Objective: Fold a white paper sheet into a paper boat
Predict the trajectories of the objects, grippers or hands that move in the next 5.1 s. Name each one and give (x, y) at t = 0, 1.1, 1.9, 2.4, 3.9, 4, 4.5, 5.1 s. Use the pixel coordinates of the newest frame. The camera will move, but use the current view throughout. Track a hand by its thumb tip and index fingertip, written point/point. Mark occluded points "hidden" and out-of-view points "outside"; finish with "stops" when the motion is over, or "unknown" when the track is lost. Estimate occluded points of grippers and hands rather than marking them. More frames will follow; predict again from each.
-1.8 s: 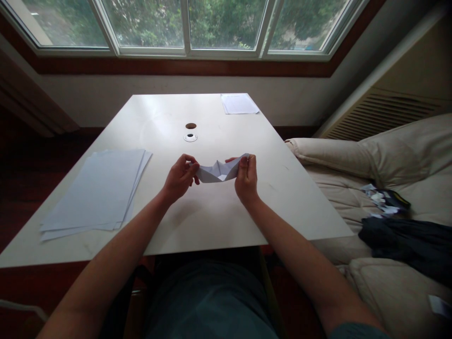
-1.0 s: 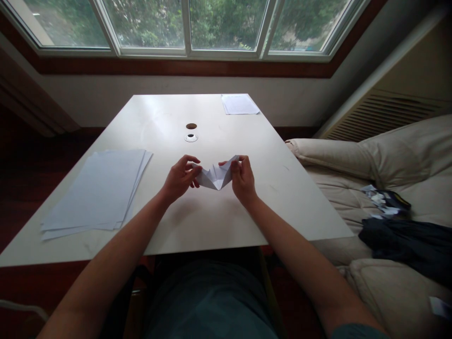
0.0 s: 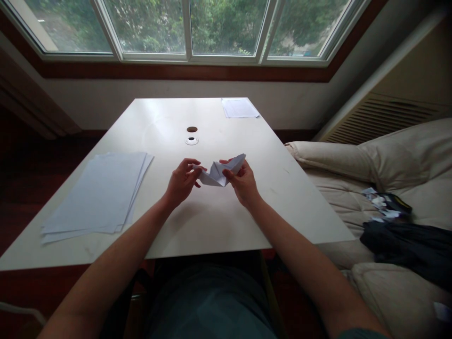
folded white paper boat: (218, 173) (213, 181) (211, 182) (211, 185) (210, 179) (210, 179) (209, 181) (210, 190)
left hand: (202, 169)/(199, 165) (211, 175)/(206, 176) (207, 174)/(203, 176) (202, 170)/(201, 175) (208, 176)/(207, 173) (207, 175)/(207, 172) (206, 177)/(203, 174) (204, 186)/(205, 184)
right hand: (224, 170)/(229, 163) (219, 182)/(222, 169) (220, 176)/(218, 171) (214, 177)/(222, 180) (216, 181)/(218, 172) (216, 181)/(217, 170) (212, 184)/(211, 184) (215, 185)/(219, 182)

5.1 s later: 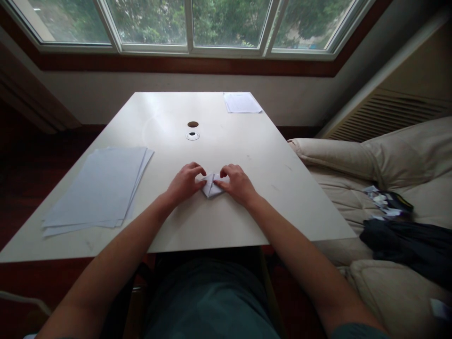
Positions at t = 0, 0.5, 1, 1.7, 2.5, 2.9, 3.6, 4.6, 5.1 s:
left hand: (205, 182)/(206, 179) (207, 192)/(212, 188) (208, 184)/(209, 185) (205, 181)/(207, 182) (208, 174)/(205, 179) (210, 179)/(207, 183) (208, 181)/(207, 184) (207, 180)/(208, 174) (209, 181)/(214, 173)
right hand: (216, 181)/(220, 178) (219, 189)/(213, 183) (218, 187)/(215, 186) (219, 182)/(216, 176) (222, 180)/(218, 175) (221, 185)/(216, 181) (216, 184)/(216, 180) (218, 183)/(217, 176) (217, 182)/(215, 175)

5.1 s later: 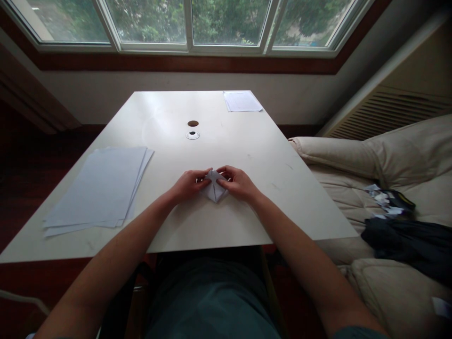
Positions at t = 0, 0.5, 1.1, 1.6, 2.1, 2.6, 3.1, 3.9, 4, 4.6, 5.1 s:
left hand: (209, 181)/(215, 172) (209, 180)/(209, 178) (210, 178)/(204, 172) (210, 177)/(206, 177) (207, 182)/(210, 178) (207, 187)/(209, 189) (209, 183)/(215, 184) (209, 190)/(212, 186) (209, 191)/(211, 187) (214, 181)/(211, 181) (214, 179)/(213, 178)
right hand: (218, 182)/(215, 175) (220, 185)/(215, 175) (220, 176)/(221, 168) (217, 182)/(217, 171) (220, 183)/(216, 179) (220, 187)/(213, 188) (221, 184)/(212, 183) (218, 193)/(218, 186) (218, 193)/(218, 186) (218, 181)/(217, 172) (218, 178)/(213, 164)

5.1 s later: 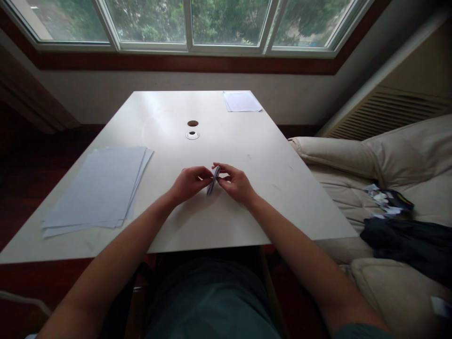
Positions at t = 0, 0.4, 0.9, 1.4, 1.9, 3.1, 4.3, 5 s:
right hand: (218, 178)/(213, 164) (216, 177)/(213, 163) (217, 175)/(211, 167) (216, 181)/(211, 167) (218, 178)/(216, 166) (221, 181)/(219, 176) (211, 184)/(209, 168) (215, 176)/(209, 168)

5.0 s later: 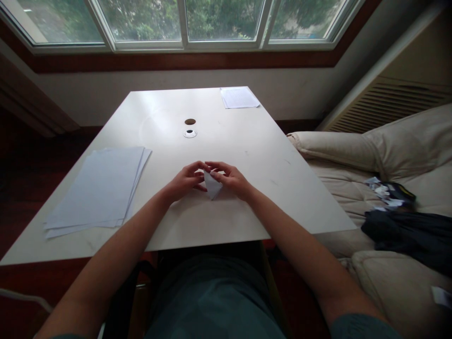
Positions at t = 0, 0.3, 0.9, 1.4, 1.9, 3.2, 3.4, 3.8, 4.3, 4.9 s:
folded white paper boat: (212, 185) (213, 186) (213, 190) (212, 191) (210, 191) (201, 194) (199, 191) (195, 179) (196, 176) (205, 177)
left hand: (209, 177)/(208, 172) (208, 174)/(210, 174) (213, 181)/(212, 175) (214, 177)/(210, 176) (212, 178)/(208, 176) (205, 177)/(203, 176) (202, 174)/(201, 173) (193, 164)/(192, 162) (192, 162)/(190, 160) (202, 166)/(202, 162)
right hand: (211, 173)/(206, 165) (210, 175)/(206, 168) (211, 173)/(211, 171) (210, 174)/(210, 173) (211, 174)/(211, 175) (205, 177)/(213, 170) (208, 178)/(212, 171) (208, 181)/(212, 176) (204, 187)/(210, 173) (208, 174)/(213, 161)

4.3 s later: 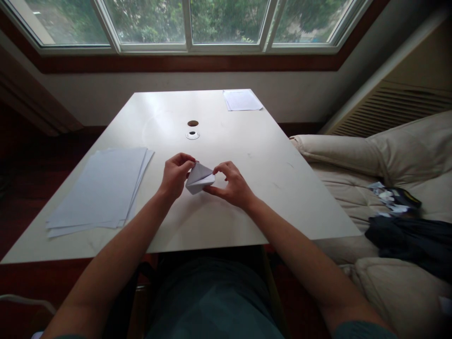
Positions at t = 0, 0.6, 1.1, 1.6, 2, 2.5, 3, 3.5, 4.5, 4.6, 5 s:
folded white paper boat: (199, 178) (208, 179) (212, 182) (206, 177) (209, 182) (209, 185) (207, 179) (207, 178) (209, 187) (209, 186) (211, 189)
left hand: (195, 164)/(194, 162) (205, 168)/(205, 164) (212, 172)/(210, 168) (206, 170)/(201, 169) (203, 185)/(212, 178) (202, 188)/(210, 183) (198, 183)/(207, 177) (203, 183)/(207, 176) (210, 185)/(208, 173) (209, 185)/(209, 174) (208, 193)/(212, 188)
right hand: (206, 189)/(213, 175) (211, 176)/(217, 163) (217, 170)/(219, 165) (220, 183)/(211, 177) (221, 186)/(213, 184) (220, 194)/(209, 184) (215, 187)/(209, 183) (217, 186)/(210, 179) (216, 179)/(211, 175) stops

